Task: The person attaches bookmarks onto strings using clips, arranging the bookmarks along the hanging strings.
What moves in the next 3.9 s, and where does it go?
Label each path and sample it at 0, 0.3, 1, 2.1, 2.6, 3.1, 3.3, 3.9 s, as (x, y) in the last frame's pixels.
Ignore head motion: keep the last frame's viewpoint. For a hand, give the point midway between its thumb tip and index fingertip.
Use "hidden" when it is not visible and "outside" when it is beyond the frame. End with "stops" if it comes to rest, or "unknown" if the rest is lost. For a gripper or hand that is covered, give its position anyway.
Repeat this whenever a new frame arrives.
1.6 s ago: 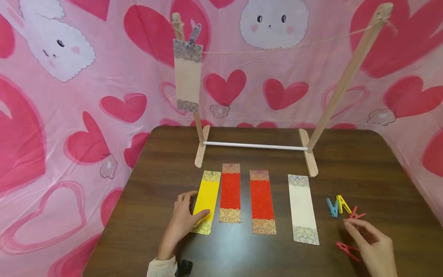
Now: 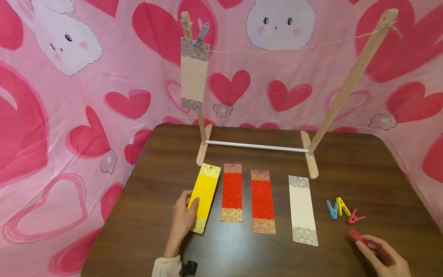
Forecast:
yellow bookmark: (204, 198) (204, 188) (216, 156) (217, 115) (219, 108) (219, 101) (216, 97) (221, 97)
red clothespin: (358, 238) (358, 239) (338, 219) (289, 130) (279, 72) (260, 41) (252, 43) (232, 41)
left hand: (196, 198) (197, 190) (209, 157) (209, 121) (210, 114) (212, 107) stops
right hand: (365, 243) (368, 240) (350, 213) (313, 133) (287, 65) (266, 32) (259, 29) (234, 23)

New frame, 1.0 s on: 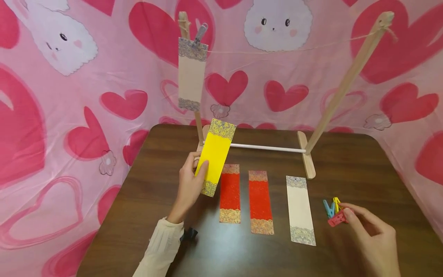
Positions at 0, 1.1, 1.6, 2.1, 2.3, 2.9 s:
yellow bookmark: (215, 157) (216, 116) (217, 109) (217, 102) (215, 98) (219, 98)
red clothespin: (338, 219) (300, 132) (281, 72) (259, 41) (252, 43) (231, 41)
left hand: (207, 158) (207, 121) (209, 114) (210, 108) stops
right hand: (348, 212) (311, 134) (286, 66) (265, 33) (258, 30) (233, 24)

